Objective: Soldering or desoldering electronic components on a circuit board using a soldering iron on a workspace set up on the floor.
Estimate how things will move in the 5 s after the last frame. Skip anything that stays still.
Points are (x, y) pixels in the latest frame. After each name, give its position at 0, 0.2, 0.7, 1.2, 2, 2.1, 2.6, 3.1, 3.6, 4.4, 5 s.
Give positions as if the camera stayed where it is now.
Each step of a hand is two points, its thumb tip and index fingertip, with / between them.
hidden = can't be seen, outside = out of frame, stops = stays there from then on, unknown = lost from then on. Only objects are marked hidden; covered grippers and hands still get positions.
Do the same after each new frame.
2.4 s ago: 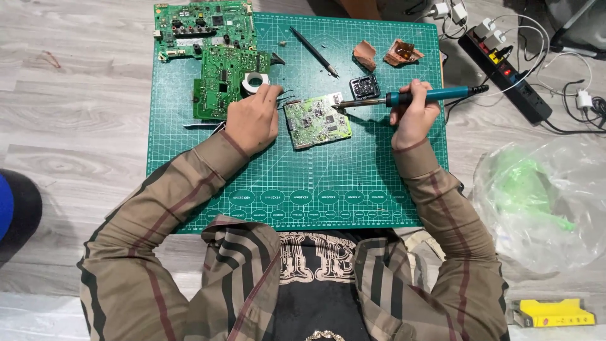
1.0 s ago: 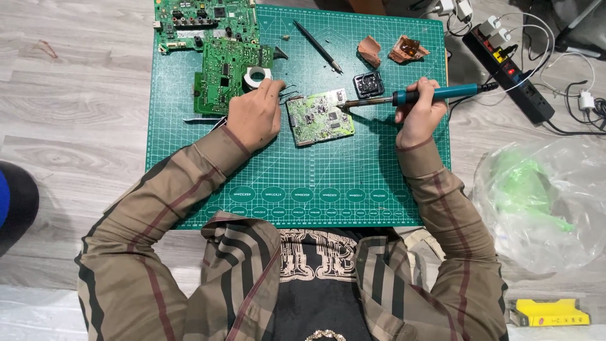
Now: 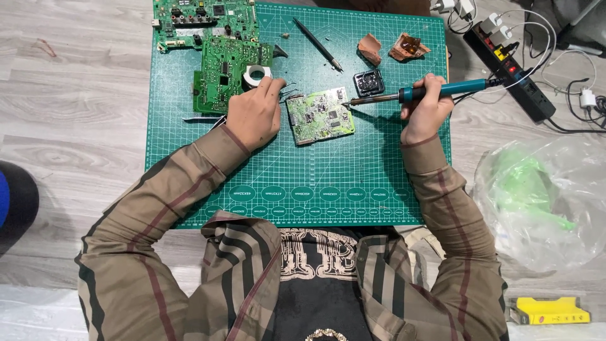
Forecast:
curved-tip metal tweezers: (286, 89) (285, 90) (285, 90) (286, 91) (286, 90) (285, 91) (295, 102) (301, 115) stops
left hand: (275, 98)/(284, 81) (274, 98)/(284, 81) (275, 98)/(283, 82) (274, 100)/(284, 82) (275, 99)/(283, 82) (276, 98)/(283, 82) (289, 105)/(294, 95) (293, 122)/(295, 111) stops
right hand: (434, 75)/(417, 87) (435, 74)/(420, 86) (438, 74)/(423, 86) (440, 74)/(425, 87) (440, 75)/(426, 88) (440, 74)/(426, 88) (442, 74)/(428, 86) (439, 68)/(429, 79) (430, 67)/(419, 78) stops

